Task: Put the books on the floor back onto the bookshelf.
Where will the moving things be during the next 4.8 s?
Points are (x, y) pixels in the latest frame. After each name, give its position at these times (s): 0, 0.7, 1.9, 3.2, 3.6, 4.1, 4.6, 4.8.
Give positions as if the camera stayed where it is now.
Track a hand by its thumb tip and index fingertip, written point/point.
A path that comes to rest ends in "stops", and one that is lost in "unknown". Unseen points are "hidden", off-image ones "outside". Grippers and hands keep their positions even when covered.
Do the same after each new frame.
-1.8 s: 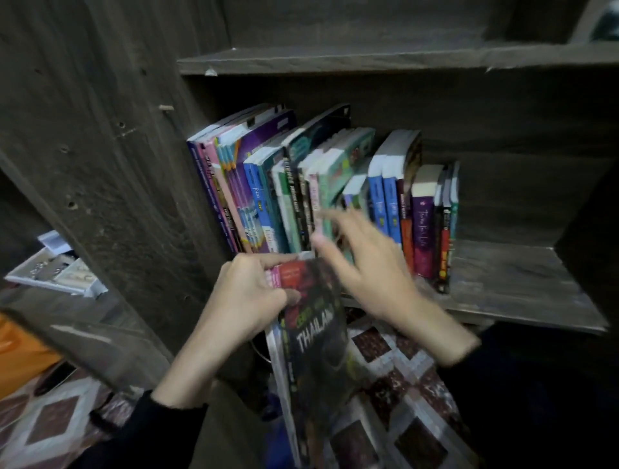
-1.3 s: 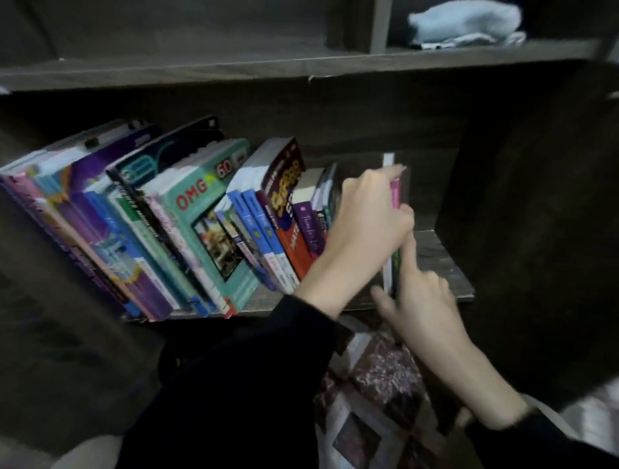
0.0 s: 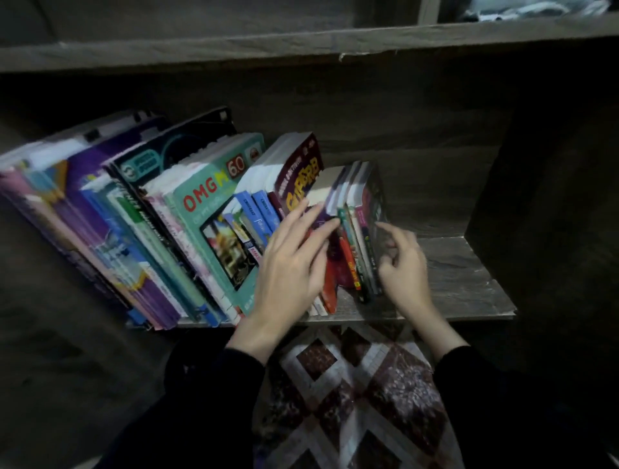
thin yellow illustrated book: (150, 271) (150, 271) (150, 271) (161, 217) (147, 245) (129, 359) (369, 258) (440, 197)
left hand: (323, 237)/(330, 213) (175, 255)/(108, 216) (165, 249)/(120, 185) (170, 257)/(142, 211) (149, 277)/(130, 241) (93, 284)/(98, 252) (374, 212)/(369, 188) (386, 180)/(378, 147)
right hand: (386, 259)/(376, 222) (144, 219)/(91, 154) (170, 217)/(139, 166) (173, 218)/(166, 192) (170, 219)/(161, 192) (122, 213)/(101, 182) (364, 321)/(359, 219) (426, 253)/(447, 177)

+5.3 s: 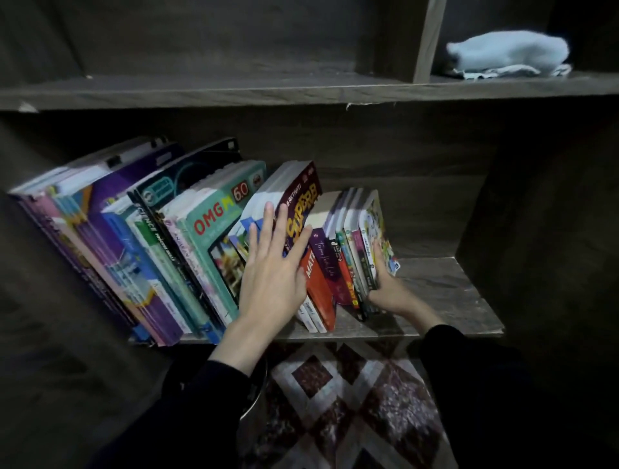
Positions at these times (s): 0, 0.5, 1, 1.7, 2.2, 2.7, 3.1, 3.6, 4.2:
thin yellow illustrated book: (379, 247) (360, 246) stops
left hand: (299, 267)/(306, 222) (209, 290)/(174, 253) (174, 280)/(134, 241) (162, 289)/(139, 247) (133, 250)/(124, 199) (147, 241)/(125, 201) (143, 247)/(119, 197) (163, 281)/(141, 233) (234, 255)/(229, 203)
right hand: (370, 296)/(374, 235) (260, 330)/(248, 304) (193, 340)/(222, 268) (160, 222)/(161, 187) (167, 242)/(161, 202) (175, 256)/(167, 196) (213, 261)/(184, 195) (212, 246)/(176, 196) (284, 244)/(247, 207)

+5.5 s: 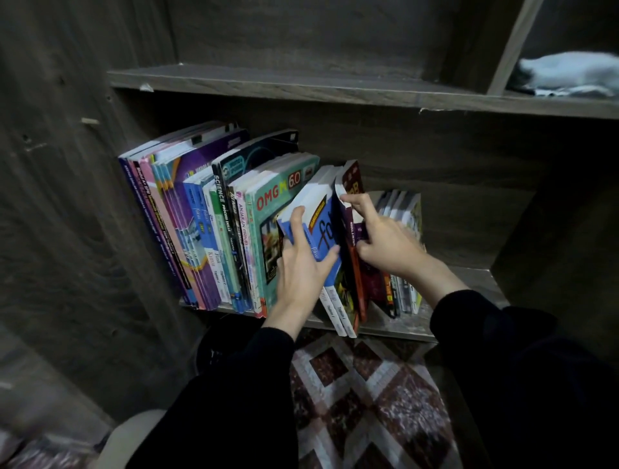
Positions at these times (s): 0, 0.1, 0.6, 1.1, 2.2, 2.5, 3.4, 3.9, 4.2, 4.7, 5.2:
blue Fokus Sukses Biology book: (331, 256) (331, 256) (334, 256) (326, 281) (90, 365) (85, 359) (93, 291) (114, 256) (148, 235) (144, 214) (196, 255)
left hand: (332, 241)/(303, 205) (327, 241)/(302, 207) (338, 255)/(317, 221) (315, 263)/(298, 227) (127, 274)/(100, 232) (129, 270)/(97, 229) (122, 203)/(89, 152) (133, 176)/(114, 122) (162, 166)/(148, 119) (148, 165)/(116, 112) (213, 229)/(201, 196)
right hand: (362, 240)/(341, 194) (363, 240)/(341, 195) (359, 243)/(337, 196) (357, 245)/(334, 196) (213, 218)/(190, 164) (200, 219)/(204, 172) (231, 231)/(239, 187) stops

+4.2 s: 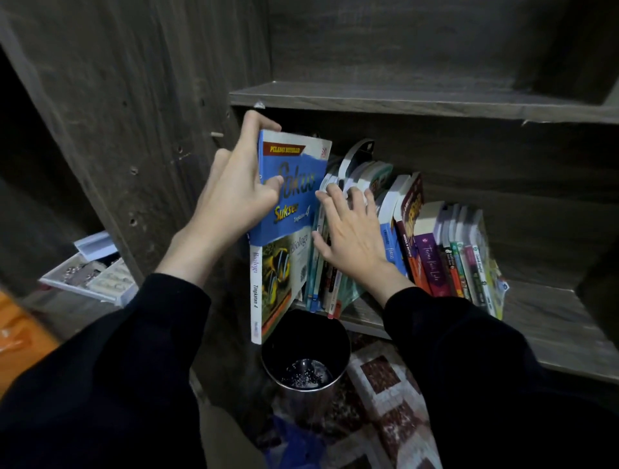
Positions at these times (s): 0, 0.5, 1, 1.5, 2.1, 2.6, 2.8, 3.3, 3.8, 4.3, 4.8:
blue Fokus Sukses Biology book: (287, 232) (286, 214) (307, 252) (298, 248) (302, 242) (312, 236) stops
blue Fokus Sukses Kimia book: (391, 244) (391, 244) (391, 244) (391, 244) (391, 244) (391, 244) (391, 244) (411, 273) (422, 289) (355, 349) (280, 369)
left hand: (281, 174)/(278, 134) (273, 172)/(256, 129) (302, 230)/(295, 200) (311, 320)/(278, 279) (322, 294)/(299, 251) (344, 304)/(309, 257) (381, 290)/(381, 260) (403, 256)/(362, 220) (395, 269)/(357, 217) (326, 297)/(324, 242) (267, 307)/(265, 244)
right hand: (316, 231)/(326, 193) (318, 231)/(328, 193) (318, 235)/(328, 193) (316, 233)/(326, 193) (314, 232)/(325, 191) (388, 274)/(418, 230) (433, 299)/(461, 248) (405, 267)/(415, 237) (403, 268)/(414, 238) (400, 270)/(410, 247) (330, 189)/(329, 160)

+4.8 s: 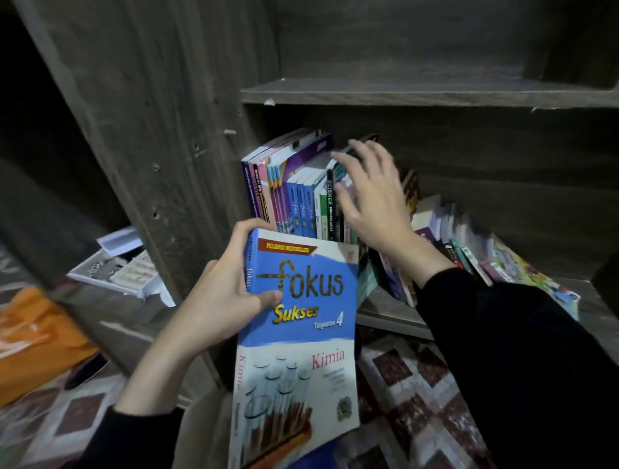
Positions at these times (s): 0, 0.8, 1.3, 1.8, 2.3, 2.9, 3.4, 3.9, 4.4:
blue Fokus Sukses Kimia book: (298, 343) (273, 318) (262, 313) (269, 276) (299, 224) (317, 243) (322, 237) (317, 245) (324, 238)
left hand: (282, 295)/(279, 234) (259, 270)/(244, 217) (253, 265)/(236, 207) (260, 232)/(250, 164) (290, 186)/(284, 126) (309, 211)/(301, 171) (320, 237)/(295, 203) (328, 322)/(300, 280) (348, 288)/(315, 250)
right hand: (340, 181)/(339, 153) (324, 213)/(328, 191) (326, 214)/(328, 181) (339, 212)/(347, 194) (340, 213)/(348, 194) (343, 219)/(351, 193) (341, 220)/(348, 195) (341, 217)/(348, 189) (337, 222)/(340, 181)

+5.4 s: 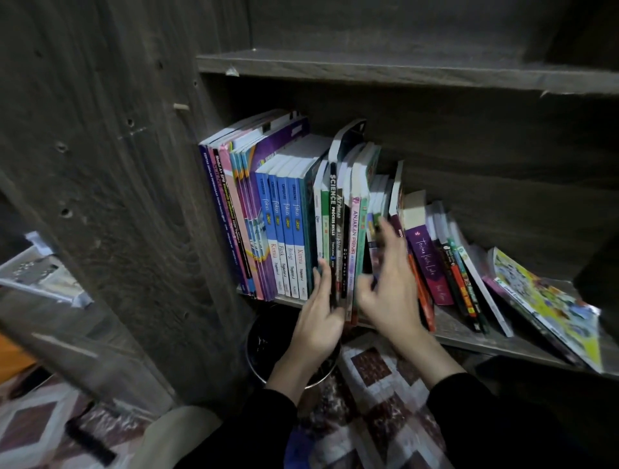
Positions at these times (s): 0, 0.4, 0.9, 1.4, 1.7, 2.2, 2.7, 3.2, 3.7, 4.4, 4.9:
black Science Process Skills book: (335, 222) (335, 222) (335, 222) (321, 206) (321, 212) (318, 227) (311, 258) (283, 293) (180, 341) (183, 284) (188, 229)
left hand: (341, 301)/(324, 252) (312, 269)/(298, 240) (309, 249)/(293, 214) (319, 195)/(320, 147) (323, 182)/(315, 144) (306, 202)/(299, 161) (299, 232)/(281, 177) (275, 261)/(258, 187) (196, 253)/(191, 166) (180, 188)/(151, 85) (181, 132)/(165, 38)
right hand: (360, 266)/(378, 210) (315, 239)/(342, 167) (319, 227)/(335, 182) (330, 216)/(328, 181) (332, 218)/(330, 182) (330, 218)/(329, 183) (330, 215)/(329, 182) (328, 216)/(330, 183) (268, 195)/(261, 153) (292, 192)/(280, 158) (303, 199)/(293, 164)

